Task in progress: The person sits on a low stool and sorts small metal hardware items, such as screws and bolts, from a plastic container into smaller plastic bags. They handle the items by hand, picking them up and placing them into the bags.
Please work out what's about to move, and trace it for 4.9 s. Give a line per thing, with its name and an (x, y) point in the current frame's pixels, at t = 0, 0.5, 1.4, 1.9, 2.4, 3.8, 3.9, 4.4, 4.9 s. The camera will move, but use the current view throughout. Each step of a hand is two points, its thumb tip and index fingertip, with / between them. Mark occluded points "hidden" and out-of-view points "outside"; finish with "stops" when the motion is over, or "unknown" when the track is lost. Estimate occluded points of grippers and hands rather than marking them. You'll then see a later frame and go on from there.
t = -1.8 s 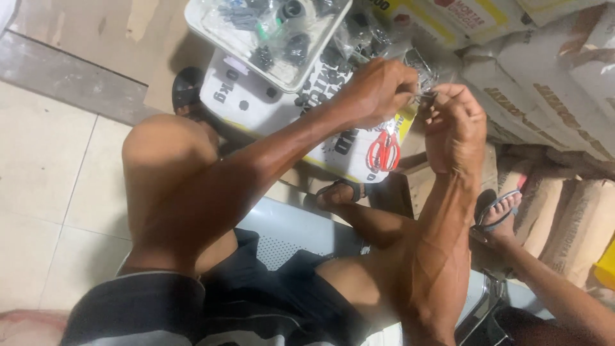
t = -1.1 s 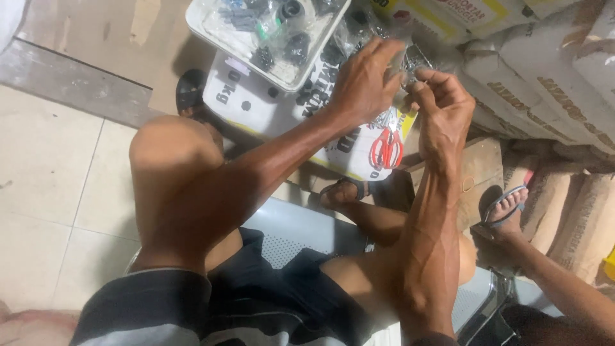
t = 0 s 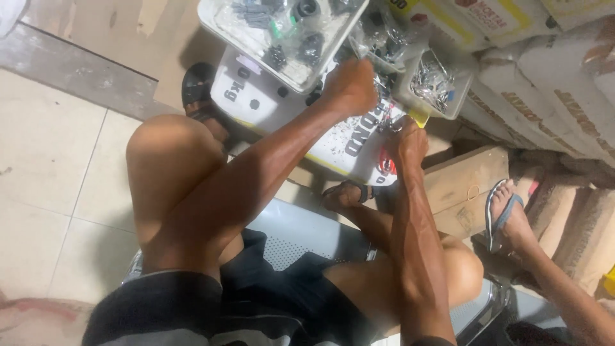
small silver metal pin: hidden hidden (440, 101) (435, 89) (429, 97) (413, 94) (430, 97) (435, 98) (426, 89)
left hand: (364, 97)/(366, 92) (327, 128)/(328, 126) (407, 98)/(411, 104) (408, 88)/(409, 96) (429, 87)/(425, 96) (395, 86)/(408, 91) (409, 96)/(418, 101) (411, 92)/(407, 103) (414, 80)/(422, 78)
right hand: (413, 123)/(395, 127) (376, 108)/(379, 105) (453, 97)/(453, 93) (446, 89)/(444, 85) (428, 104)/(433, 105) (413, 99)/(417, 96) (435, 104)/(441, 106) (439, 96)/(443, 94) (431, 93)/(434, 93)

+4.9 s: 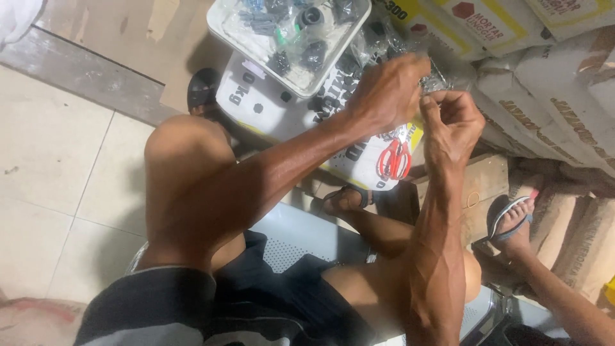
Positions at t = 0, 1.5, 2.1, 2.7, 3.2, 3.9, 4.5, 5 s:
small silver metal pin: hidden hidden hidden hidden (444, 78) (438, 88) (437, 99) (434, 106)
left hand: (412, 87)/(420, 85) (415, 66)/(407, 75) (416, 71)/(413, 77) (411, 70)/(408, 81) (447, 76)/(444, 72) (443, 81)/(432, 84) (432, 88)/(423, 94) (423, 111)/(420, 113)
right hand: (428, 99)/(431, 99) (366, 101)/(376, 111) (377, 108)/(387, 119) (382, 106)/(393, 119) (438, 87)/(435, 94) (430, 92)/(431, 99) (445, 104)/(440, 101) (440, 106)/(442, 108)

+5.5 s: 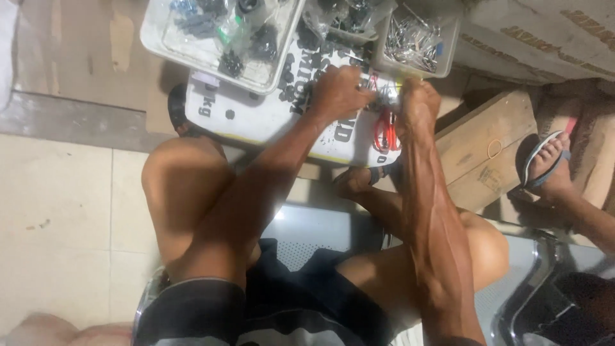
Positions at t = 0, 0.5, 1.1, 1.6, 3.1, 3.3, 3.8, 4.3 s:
small silver metal pin: hidden hidden hidden (381, 71) (363, 49) (352, 48) (351, 72) hidden
left hand: (370, 89)/(354, 92) (330, 63)/(330, 56) (327, 81)/(329, 87) (351, 53)/(356, 59) (355, 19)/(357, 26) (354, 22)/(350, 39) (346, 66)/(342, 73) (332, 77)/(334, 80)
right hand: (406, 87)/(408, 88) (369, 85)/(368, 84) (350, 66)/(350, 65) (390, 80)/(387, 83) (362, 56)/(366, 36) (345, 60)/(354, 15) (364, 76)/(360, 76) (370, 95)/(367, 97)

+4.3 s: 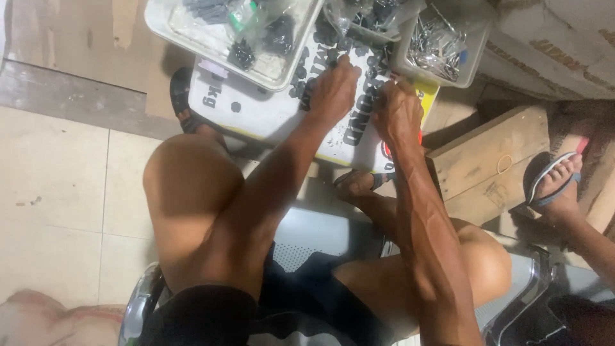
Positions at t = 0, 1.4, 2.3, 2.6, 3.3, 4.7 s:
left hand: (349, 79)/(350, 81) (388, 44)/(385, 37) (348, 66)/(351, 64) (349, 77)/(353, 74) (360, 61)/(357, 66) (415, 55)/(419, 67)
right hand: (388, 101)/(385, 103) (408, 76)/(406, 61) (374, 87)/(379, 84) (372, 88)/(381, 85) (390, 75)/(385, 72) (427, 68)/(447, 48)

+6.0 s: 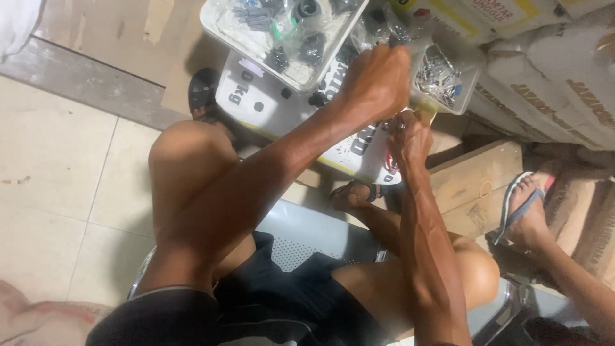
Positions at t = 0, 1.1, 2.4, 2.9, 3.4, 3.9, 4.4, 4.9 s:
small silver metal pin: hidden (420, 112) (452, 93) (434, 88) (442, 85) (412, 95) hidden hidden
left hand: (398, 68)/(399, 86) (342, 90)/(352, 87) (408, 81)/(408, 74) (427, 68)/(427, 63) (433, 72)/(437, 70) (410, 81)/(407, 96) (339, 104)/(340, 105) (341, 100)/(341, 96)
right hand: (400, 129)/(400, 122) (420, 115)/(417, 106) (445, 112)/(451, 90) (434, 103)/(436, 85) (444, 98)/(442, 87) (414, 98)/(418, 100) (417, 118)/(413, 114) (395, 138)/(393, 133)

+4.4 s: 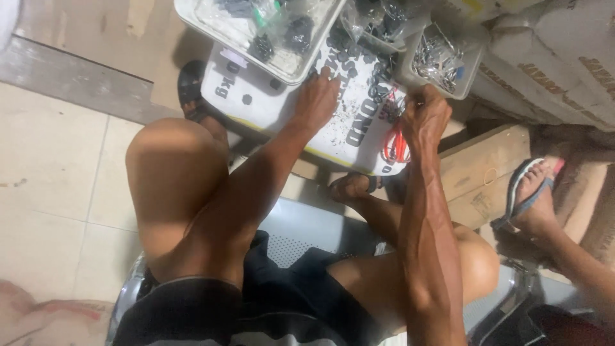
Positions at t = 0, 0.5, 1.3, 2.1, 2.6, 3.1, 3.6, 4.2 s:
small silver metal pin: hidden hidden (451, 103) (443, 77) (433, 71) (389, 91) hidden hidden
left hand: (330, 90)/(330, 90) (331, 85)/(332, 81) (407, 76)/(408, 75) (416, 46)/(417, 38) (427, 65)/(432, 70) (378, 100)/(378, 94) (353, 135)/(349, 135) (375, 113)/(379, 117)
right hand: (412, 101)/(408, 97) (391, 124)/(389, 118) (458, 109)/(454, 100) (457, 83)/(456, 73) (441, 75)/(440, 72) (391, 94)/(396, 91) (401, 124)/(397, 116) (394, 125)/(394, 114)

